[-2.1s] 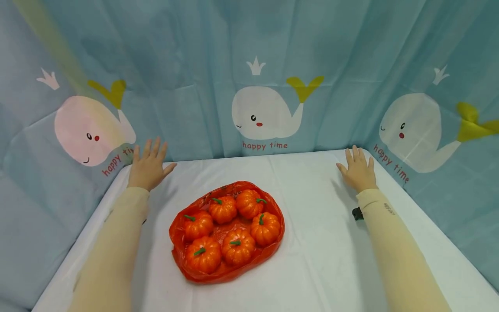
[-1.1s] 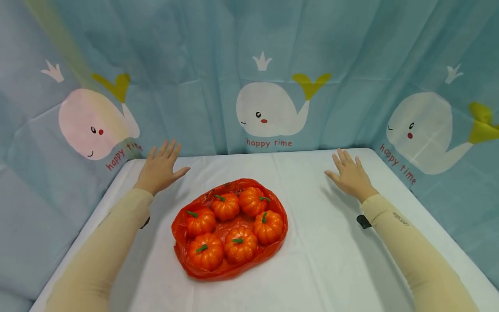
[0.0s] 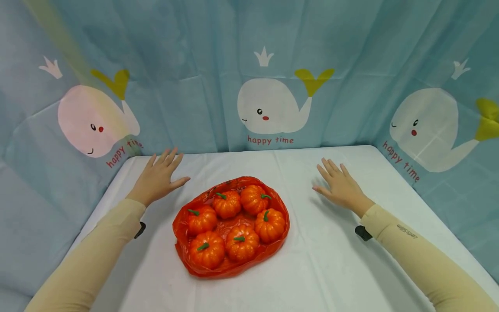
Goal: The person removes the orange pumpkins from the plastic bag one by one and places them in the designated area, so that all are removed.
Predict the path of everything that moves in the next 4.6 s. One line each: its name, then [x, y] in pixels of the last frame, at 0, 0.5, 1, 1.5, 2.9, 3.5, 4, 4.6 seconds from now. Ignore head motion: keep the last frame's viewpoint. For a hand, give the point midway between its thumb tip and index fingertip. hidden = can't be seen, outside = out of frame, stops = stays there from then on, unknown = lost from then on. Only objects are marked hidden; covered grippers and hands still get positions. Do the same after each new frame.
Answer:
left hand: [178, 167] [181, 175] [184, 182] [184, 187] [194, 195] stops
right hand: [312, 177] [304, 185] [298, 194] [295, 200] [277, 214] [269, 221] [263, 223] [263, 224]

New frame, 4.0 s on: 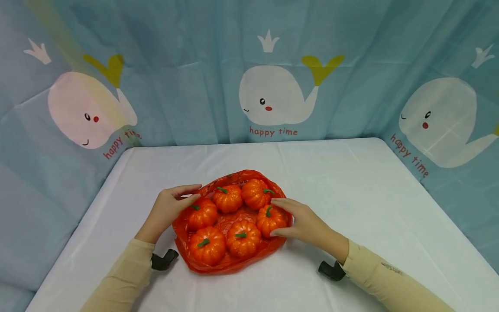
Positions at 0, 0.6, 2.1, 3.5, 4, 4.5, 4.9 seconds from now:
small orange pumpkin: [272, 221] [272, 221] [275, 214] [312, 181] [310, 180] [309, 181] [309, 184]
right hand: [266, 220] [265, 221] [271, 213] [310, 180] [310, 179] [307, 179] [307, 182]

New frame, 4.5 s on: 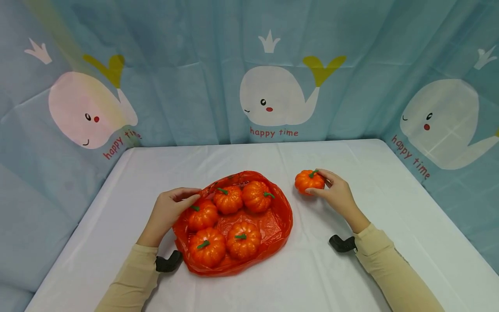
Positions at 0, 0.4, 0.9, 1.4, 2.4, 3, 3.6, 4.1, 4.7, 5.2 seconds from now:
right hand: [308, 181] [307, 183] [308, 184] [310, 182] [291, 204] [266, 218] [252, 228] [244, 235] [240, 238] [239, 238]

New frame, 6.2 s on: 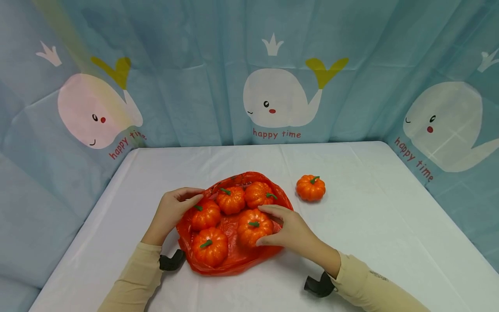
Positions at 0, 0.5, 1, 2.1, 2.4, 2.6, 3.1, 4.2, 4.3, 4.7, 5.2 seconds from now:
small orange pumpkin: [255, 228] [274, 214] [294, 203] [340, 189] [346, 187] [349, 183] [348, 183] [344, 185] stops
right hand: [251, 226] [270, 212] [293, 201] [342, 187] [349, 182] [351, 179] [351, 180] [348, 181] [347, 182] [346, 181] [324, 178]

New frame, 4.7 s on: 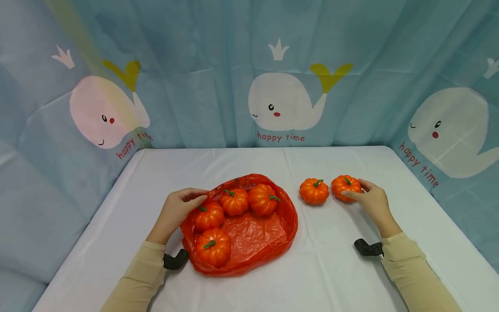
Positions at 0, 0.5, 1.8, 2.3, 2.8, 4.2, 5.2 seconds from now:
small orange pumpkin: [213, 247] [213, 247] [213, 247] [213, 247] [213, 247] [214, 247] [232, 234]
right hand: [350, 184] [327, 181] [253, 219] [235, 231] [222, 240] [209, 246] [230, 232]

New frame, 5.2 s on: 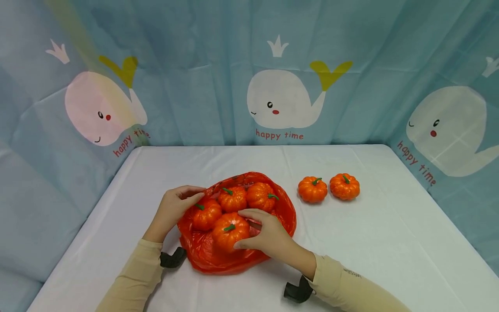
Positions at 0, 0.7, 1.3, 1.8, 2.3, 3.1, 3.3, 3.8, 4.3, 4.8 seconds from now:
small orange pumpkin: [231, 232] [271, 214] [310, 191] [354, 173] [372, 172] [380, 175] [378, 178] [378, 183] stops
right hand: [229, 231] [273, 212] [316, 190] [363, 173] [380, 172] [389, 174] [387, 176] [385, 179] [385, 183] [383, 184]

